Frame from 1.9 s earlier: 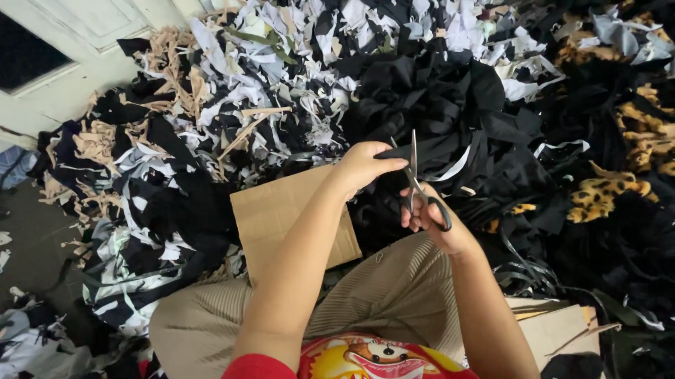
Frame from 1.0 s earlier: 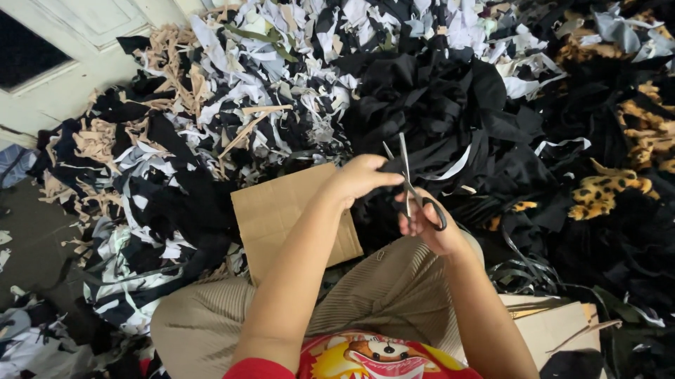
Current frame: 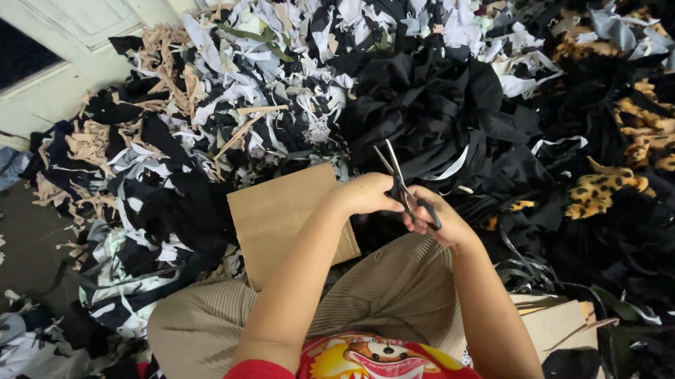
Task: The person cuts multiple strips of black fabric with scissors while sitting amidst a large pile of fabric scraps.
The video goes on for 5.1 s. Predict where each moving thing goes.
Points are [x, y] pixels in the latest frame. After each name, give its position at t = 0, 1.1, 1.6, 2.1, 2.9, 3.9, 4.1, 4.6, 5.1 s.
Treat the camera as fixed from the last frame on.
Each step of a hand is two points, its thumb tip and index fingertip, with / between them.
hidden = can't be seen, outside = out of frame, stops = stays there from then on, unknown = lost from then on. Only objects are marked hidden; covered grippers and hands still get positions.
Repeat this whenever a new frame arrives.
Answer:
black-handled scissors: [401, 184] [414, 172] [410, 177] [487, 169] [432, 164] [431, 182] [421, 186] [417, 190] [411, 188]
short black fabric strip: [394, 191] [402, 177] [401, 189] hidden hidden hidden hidden hidden hidden
black fabric strip: hidden hidden hidden [440, 142] [400, 141] [416, 150] [408, 160] [398, 169] [392, 175]
left hand: [404, 210]/[396, 203] [412, 172]/[416, 171] [409, 182]/[414, 177] [448, 143]/[437, 136] [375, 134]/[378, 137] [428, 153]/[417, 151] [418, 167]/[409, 160] [410, 177]/[402, 166] [405, 183]/[400, 175]
right hand: [419, 208]/[400, 201] [437, 183]/[417, 197] [440, 188]/[406, 191] [494, 191]/[468, 170] [449, 179]/[421, 175] [437, 197]/[424, 190] [432, 204]/[413, 194] [437, 203]/[409, 199] [431, 200]/[409, 197]

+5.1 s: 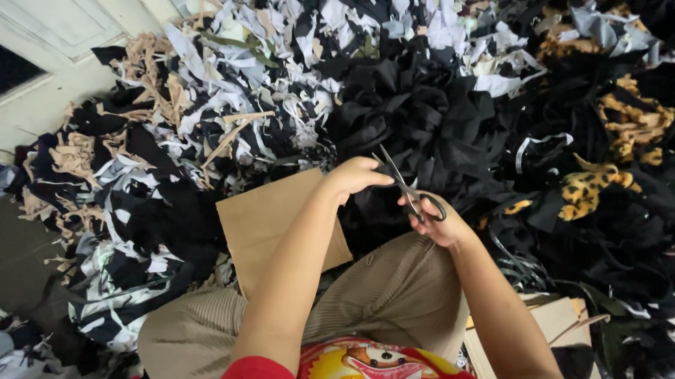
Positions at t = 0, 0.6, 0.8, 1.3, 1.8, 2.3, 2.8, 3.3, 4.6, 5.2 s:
black-handled scissors: [404, 187] [399, 187] [397, 185] [394, 186] [392, 183] [357, 175] [349, 177] [396, 187] [478, 163] [444, 193]
black fabric strip: [384, 175] [383, 184] [380, 190] [375, 191] [373, 194] [308, 174] [133, 205] [121, 245] hidden hidden
small black fabric scrap: hidden hidden hidden hidden hidden hidden hidden hidden [396, 137] [265, 143]
left hand: [398, 183]/[392, 175] [395, 172]/[389, 172] [395, 177]/[392, 174] [384, 181]/[381, 177] [385, 171]/[382, 169] [278, 155]/[275, 166] [97, 205]/[98, 218] [361, 168]/[366, 165] [400, 141]/[394, 122] [261, 157]/[255, 131]
right hand: [424, 198]/[403, 197] [409, 206]/[392, 197] [413, 199]/[386, 196] [424, 189]/[383, 203] [405, 191]/[386, 198] [342, 204]/[348, 180] [335, 208]/[340, 184] [383, 211]/[393, 180] [458, 185]/[478, 170] [450, 217]/[430, 200]

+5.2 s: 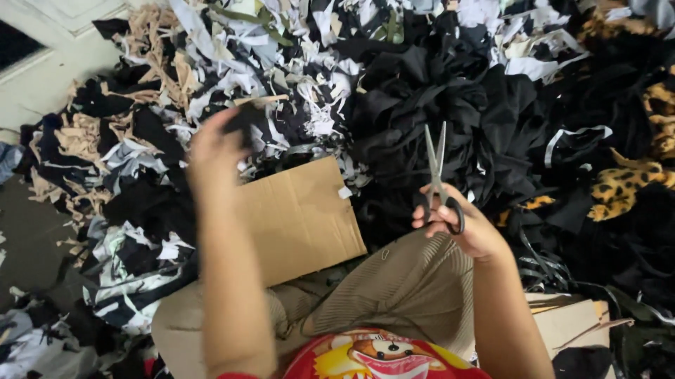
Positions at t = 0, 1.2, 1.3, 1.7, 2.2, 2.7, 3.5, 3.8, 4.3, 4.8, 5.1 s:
black-handled scissors: [437, 182] [418, 17] [422, 66] [453, 162] [445, 161] [497, 20] [460, 138] [440, 144] [433, 144] [419, 146] [417, 143]
black fabric strip: hidden [392, 47] [398, 80] [372, 133] [391, 85] [413, 20] [434, 115] [421, 126] [417, 143] [403, 148] [402, 137]
left hand: [241, 138]/[234, 110] [355, 65]/[390, 76] [339, 59]/[385, 89] [367, 120]/[365, 120] [395, 105]/[390, 86] [414, 45]/[410, 5] [441, 110]/[441, 108] [422, 121]/[423, 124] [427, 136]/[422, 143] [413, 141]/[406, 148] [411, 128]/[404, 142]
right hand: [440, 208]/[423, 188] [409, 54]/[425, 20] [406, 102]/[420, 63] [446, 184]/[443, 169] [463, 174]/[437, 173] [533, 47]/[474, 40] [479, 167]/[446, 147] [467, 177]/[434, 159] [471, 161]/[420, 158] [454, 154]/[407, 162] [443, 158]/[411, 159]

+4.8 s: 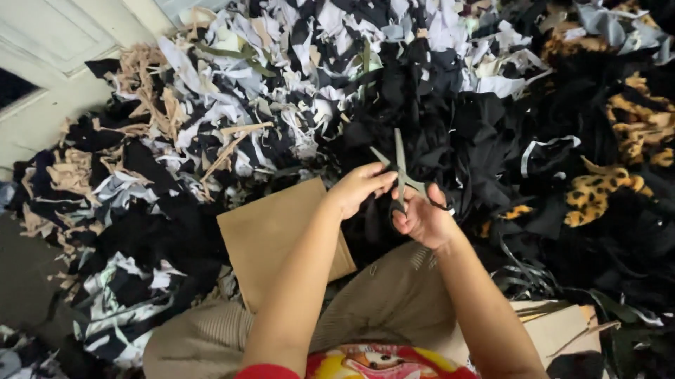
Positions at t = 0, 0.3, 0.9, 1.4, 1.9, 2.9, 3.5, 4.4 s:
black-handled scissors: [403, 178] [401, 175] [409, 169] [423, 163] [391, 157] [485, 131] [528, 127] [530, 58]
black fabric strip: [388, 181] [386, 171] [402, 173] [397, 157] [264, 162] [144, 212] hidden hidden
tangled bunch of black fabric: [428, 131] [428, 131] [428, 131] [428, 131] [428, 131] [428, 131] [441, 152] [441, 147]
left hand: [396, 175]/[390, 182] [393, 164]/[387, 178] [403, 174]/[396, 189] [391, 153]/[398, 142] [209, 125]/[207, 128] [405, 188]/[373, 158] [421, 170]/[423, 158] [400, 161]/[409, 149]
right hand: [437, 185]/[393, 194] [427, 190]/[397, 191] [452, 174]/[397, 185] [451, 179]/[411, 180] [370, 180]/[378, 157] [471, 153]/[482, 141] [500, 147]/[529, 137] [446, 121]/[471, 98]

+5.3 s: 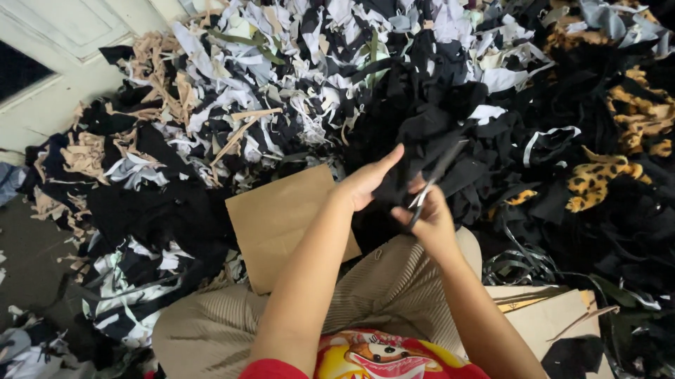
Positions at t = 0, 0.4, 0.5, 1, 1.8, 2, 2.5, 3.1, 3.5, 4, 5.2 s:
black-handled scissors: [429, 185] [434, 209] [425, 200] [460, 120] [454, 117] [486, 74] [472, 91] [456, 110] [492, 97] [491, 120] [389, 177]
tangled bunch of black fabric: [422, 153] [410, 153] [408, 158] [421, 143] [423, 136] [443, 113] [495, 88] [449, 109] stops
wide black fabric strip: hidden hidden hidden hidden hidden hidden hidden [424, 158] [427, 144] [431, 116] [376, 181]
left hand: [414, 137]/[409, 165] [379, 144]/[383, 164] [389, 171]/[385, 181] [422, 164]/[418, 150] [406, 174]/[372, 131] [426, 180]/[378, 128] [410, 47]/[401, 30] [406, 153]/[397, 135] [399, 126]/[396, 161] [432, 86]/[428, 64] [373, 170]/[375, 171]
right hand: [391, 212]/[412, 194] [460, 224]/[421, 217] [456, 214]/[414, 212] [480, 138]/[449, 121] [447, 138]/[457, 113] [469, 103]/[489, 67] [555, 53]/[577, 28] [447, 147]/[466, 124] [457, 130]/[474, 112] [455, 161]/[466, 139] [416, 186]/[392, 187]

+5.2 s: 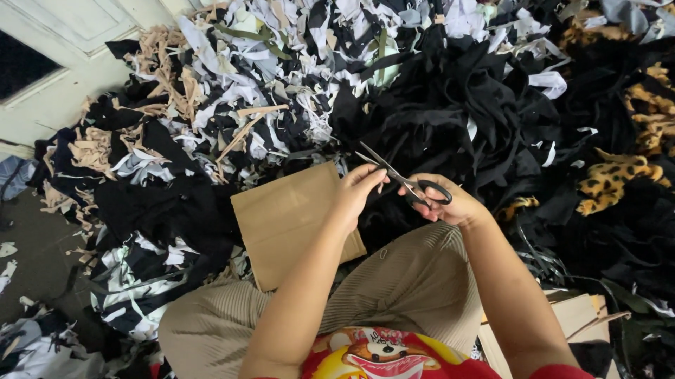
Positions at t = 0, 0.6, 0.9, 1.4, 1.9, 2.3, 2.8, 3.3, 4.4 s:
black-handled scissors: [399, 178] [397, 180] [397, 178] [399, 177] [404, 176] [406, 175] [462, 175] [424, 166] [405, 175]
wide black fabric strip: [386, 181] [389, 188] [396, 192] [393, 191] [392, 189] [397, 193] [389, 154] [374, 155] [388, 160]
left hand: [383, 170]/[385, 171] [389, 177]/[389, 182] [399, 184]/[399, 191] [395, 183]/[397, 190] [391, 173]/[395, 165] [394, 179]/[399, 180] [376, 153]/[366, 144] [368, 136]/[353, 137] [403, 168]/[394, 164]
right hand: [427, 188]/[402, 188] [426, 190]/[402, 192] [433, 191]/[390, 186] [435, 192]/[395, 192] [438, 200]/[403, 191] [432, 184]/[399, 177] [486, 205]/[443, 188] [434, 177]/[417, 180] [425, 191]/[397, 192]

